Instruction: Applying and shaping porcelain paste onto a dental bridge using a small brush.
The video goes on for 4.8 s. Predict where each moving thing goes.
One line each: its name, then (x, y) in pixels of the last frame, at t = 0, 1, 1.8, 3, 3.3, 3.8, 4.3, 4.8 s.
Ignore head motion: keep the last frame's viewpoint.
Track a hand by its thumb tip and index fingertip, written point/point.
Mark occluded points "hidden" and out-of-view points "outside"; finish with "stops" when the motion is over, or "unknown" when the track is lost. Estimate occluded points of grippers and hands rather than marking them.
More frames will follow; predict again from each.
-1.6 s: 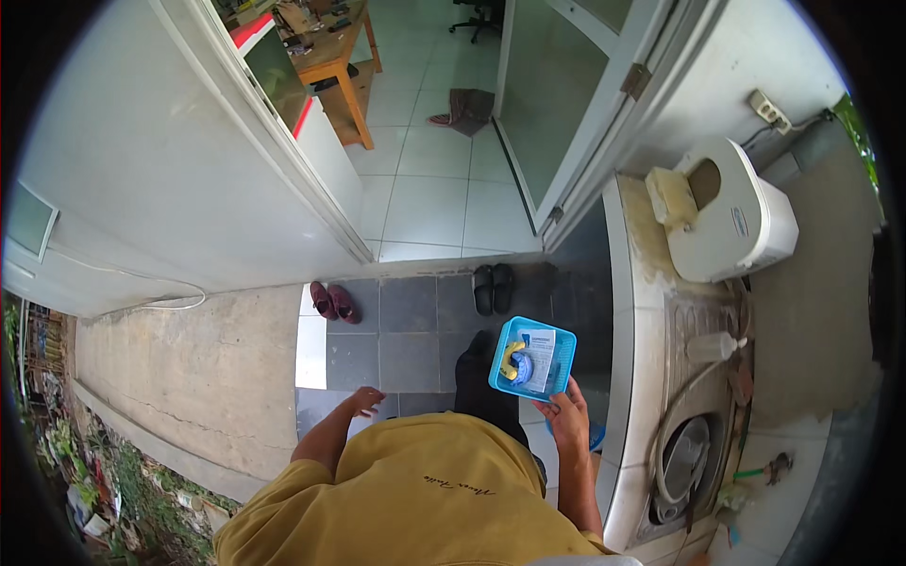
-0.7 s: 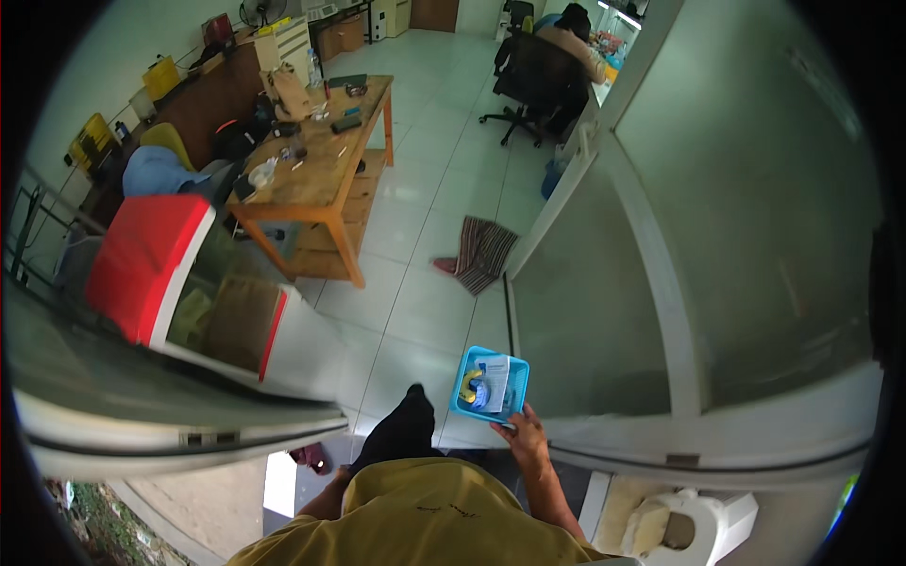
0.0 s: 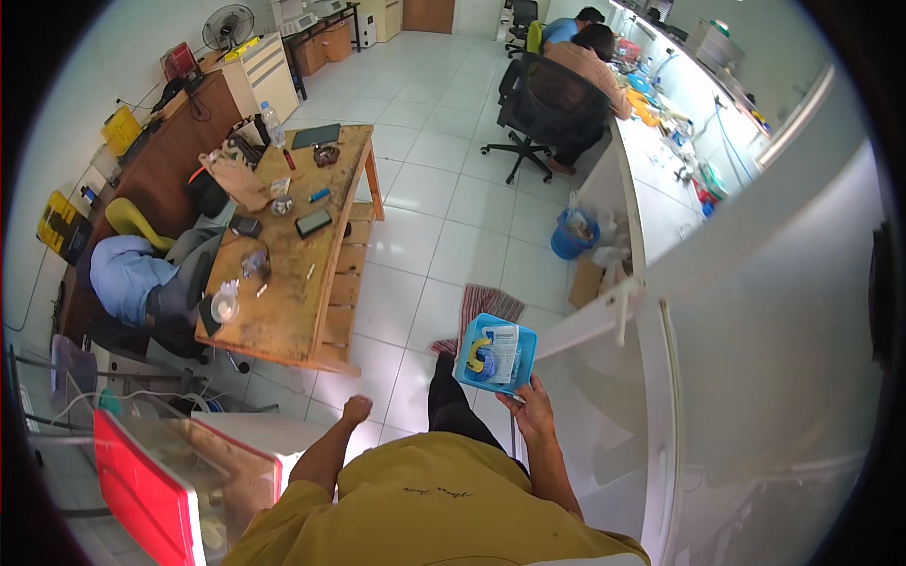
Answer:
blue plastic basket with dental impression: (494, 355) (463, 116) (449, 43) (471, 18) (481, 14) (506, 18) (541, 23) (574, 33)
left hand: (372, 398)/(370, 399) (384, 195)/(385, 201) (370, 158)/(368, 165) (400, 78)/(397, 80) (412, 61)/(410, 63) (455, 32)/(454, 34) (480, 40)/(478, 43) (515, 39)/(514, 41)
right hand: (516, 381)/(519, 364) (477, 131)/(482, 133) (459, 51)/(462, 56) (476, 22)/(479, 27) (484, 18)/(487, 22) (505, 21)/(508, 25) (538, 25)/(542, 29) (569, 34)/(571, 36)

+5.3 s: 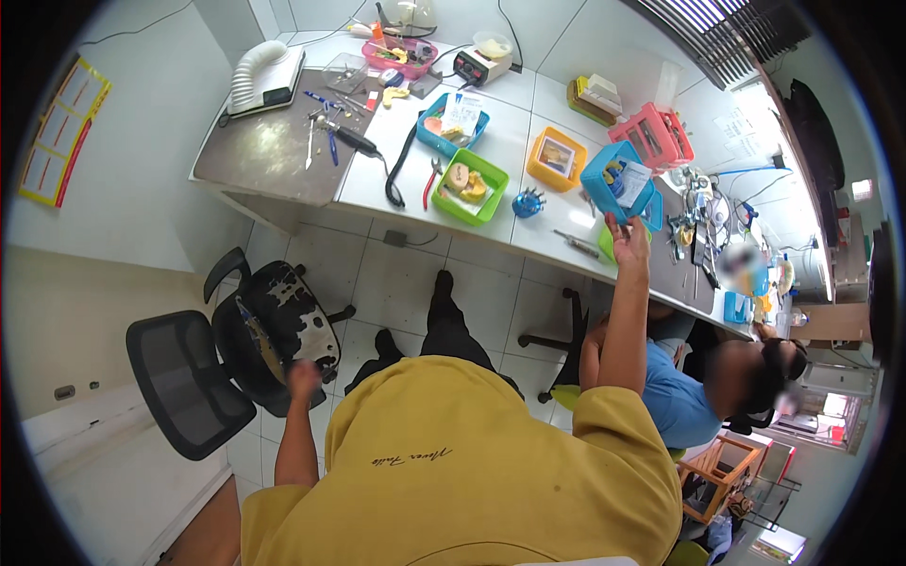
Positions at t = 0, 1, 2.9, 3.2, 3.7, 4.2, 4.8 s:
blue plastic basket with dental impression: (619, 180) (588, 151) (596, 139) stops
green plastic basket with dental models: (470, 187) (470, 187) (470, 187) (470, 187) (470, 187) (466, 191) (392, 170)
left hand: (310, 358)/(312, 357) (347, 353)/(348, 352) (281, 288)/(288, 289) (274, 347)/(271, 350) (285, 273)/(290, 272) (380, 198)/(388, 199) (368, 179)/(369, 175)
right hand: (627, 210)/(623, 208) (607, 167)/(607, 169) (462, 303)/(464, 305) (464, 310)/(465, 314) (494, 236)/(498, 247) (496, 227)/(499, 224) (466, 168)/(470, 168)

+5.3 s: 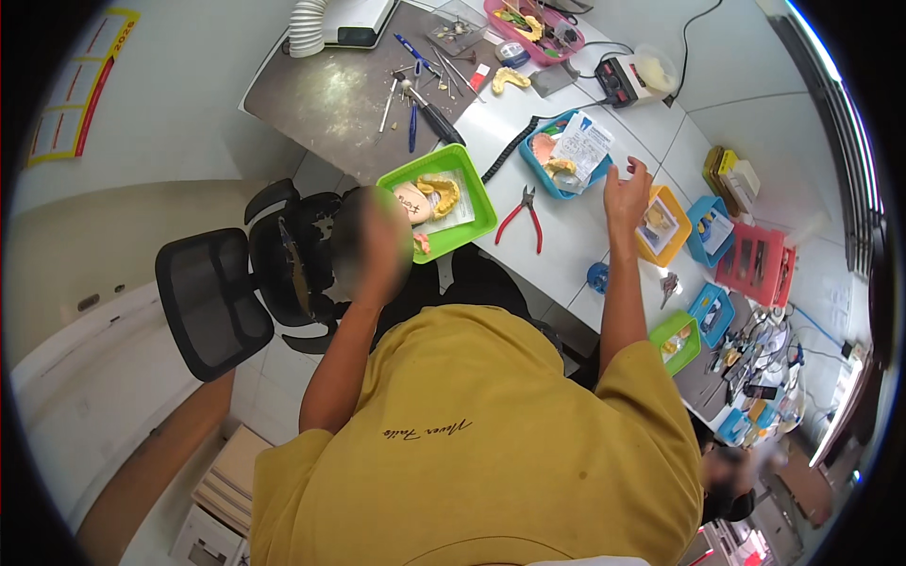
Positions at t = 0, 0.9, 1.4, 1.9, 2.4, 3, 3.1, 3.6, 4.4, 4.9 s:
green plastic basket with dental models: (436, 204) (520, 195) (531, 196) (539, 201) (458, 284) (395, 370) (388, 372) (305, 352) (178, 334) (156, 326)
blue plastic basket with pink dental model: (565, 156) (579, 152) (588, 153) (603, 160) (521, 248) (434, 359) (425, 360) (305, 333) (158, 295) (137, 286)
black office chair with peeling seat: (276, 276) (276, 276) (276, 276) (276, 276) (272, 289) (261, 321) (259, 328) (234, 344) (186, 339) (186, 339)
cream door: (99, 248) (99, 248) (99, 248) (99, 248) (99, 248) (99, 248) (99, 248) (99, 248) (93, 240) (72, 179)
white paper order slip: (582, 146) (595, 148) (601, 145) (617, 147) (529, 248) (435, 365) (425, 366) (297, 336) (150, 290) (133, 280)
left hand: (408, 205)/(398, 183) (504, 200)/(465, 176) (511, 205)/(472, 179) (364, 234)/(356, 217) (187, 322)/(172, 332) (219, 329)/(204, 326) (225, 330)/(209, 327) (238, 328)/(233, 321) (82, 290)/(82, 284) (91, 256)/(86, 247)
right hand: (614, 165)/(625, 157) (557, 174)/(560, 174) (567, 175)/(570, 177) (573, 180)/(580, 179) (492, 272)/(498, 268) (416, 368)/(424, 365) (406, 368)/(414, 365) (304, 346)/(310, 343) (169, 315)/(168, 309) (148, 305)/(149, 300)

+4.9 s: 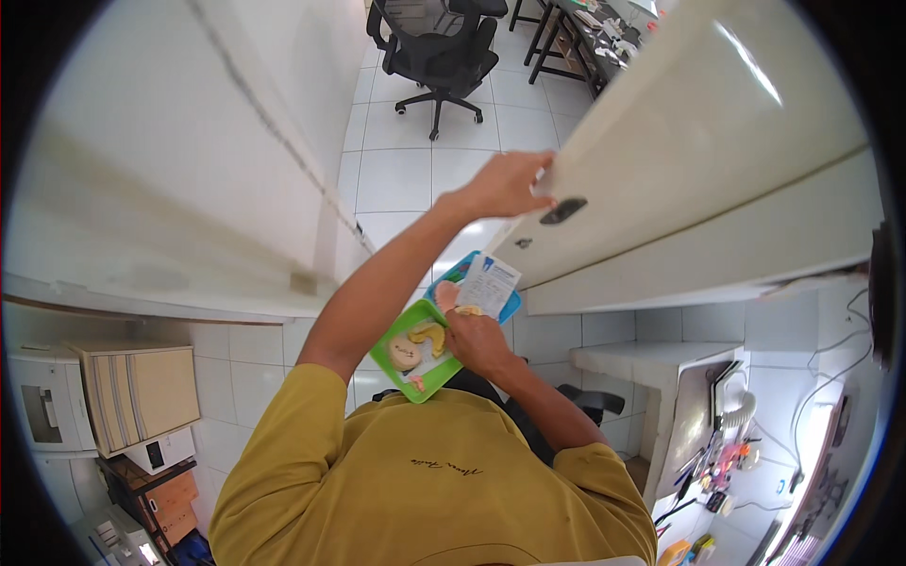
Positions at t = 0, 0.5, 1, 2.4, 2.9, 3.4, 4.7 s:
green plastic basket with dental models: (419, 350) (448, 207) (480, 126) (614, 39) (667, 64) (676, 86) (666, 93)
blue plastic basket with pink dental model: (473, 290) (507, 173) (536, 140) (645, 56) (685, 84) (685, 108) (681, 117)
cream door: (672, 156) (747, 256) (725, 264) (732, 97) stops
white paper order slip: (488, 286) (517, 188) (541, 166) (650, 78) (693, 99) (691, 124) (684, 133)
left hand: (552, 201)/(549, 167) (614, 233)/(621, 210) (606, 226)/(618, 223) (560, 16)/(562, 23) (551, 35)/(552, 40) (541, 31)/(541, 36) (543, 38)/(542, 43)
right hand: (452, 326)/(456, 322) (471, 212)/(478, 208) (501, 161)/(505, 164) (625, 69)/(628, 74) (675, 89)/(679, 96) (679, 110)/(683, 118) (669, 118)/(670, 125)

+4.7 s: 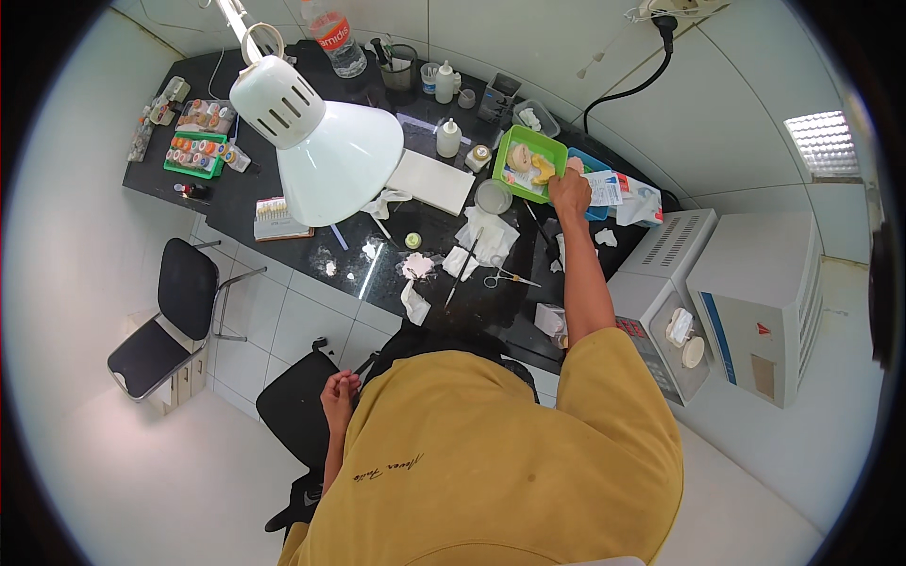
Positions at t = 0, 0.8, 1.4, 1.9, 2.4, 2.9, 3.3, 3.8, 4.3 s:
left hand: (341, 373)/(348, 369) (359, 389)/(363, 384) (323, 327)/(328, 325) (324, 315)/(323, 314) (313, 376)/(323, 356) (337, 354)/(335, 339) (382, 292)/(379, 282) (381, 287)/(389, 265) (382, 279)/(391, 259)
right hand: (555, 173)/(563, 175) (564, 158)/(580, 162) (418, 334)/(413, 321) (393, 374)/(410, 365) (321, 382)/(340, 357) (349, 360)/(360, 344) (382, 304)/(395, 296) (415, 278)/(426, 269) (415, 285)/(434, 269)

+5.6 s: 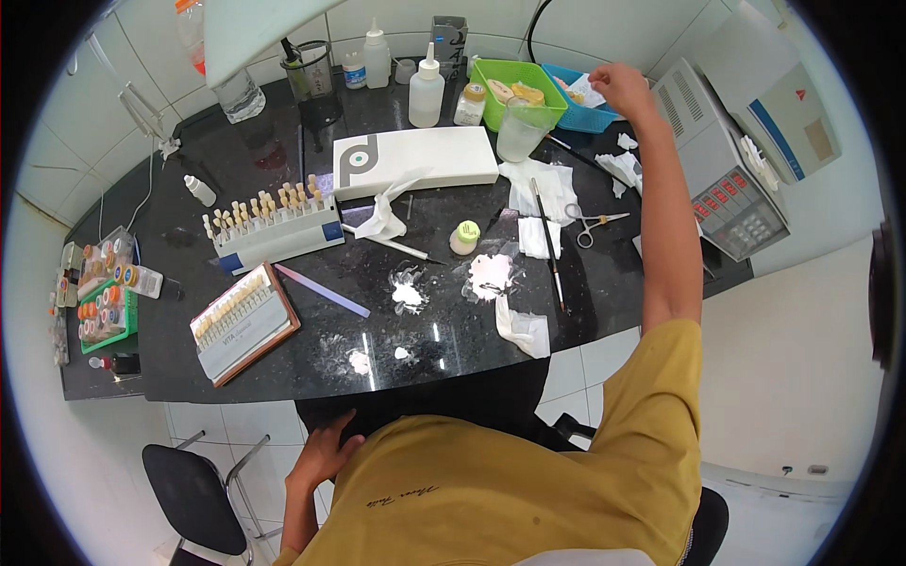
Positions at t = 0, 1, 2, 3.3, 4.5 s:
white paper order slip: (586, 89) (635, 90) stops
left hand: (361, 435)/(349, 406) (368, 437)/(355, 404) (381, 440)/(369, 404) (385, 385)/(396, 373) (290, 314)/(303, 293)
right hand: (595, 81)/(594, 75) (574, 93)/(576, 92) (578, 88)/(581, 88) (543, 134)/(536, 125) (328, 179)/(331, 169)

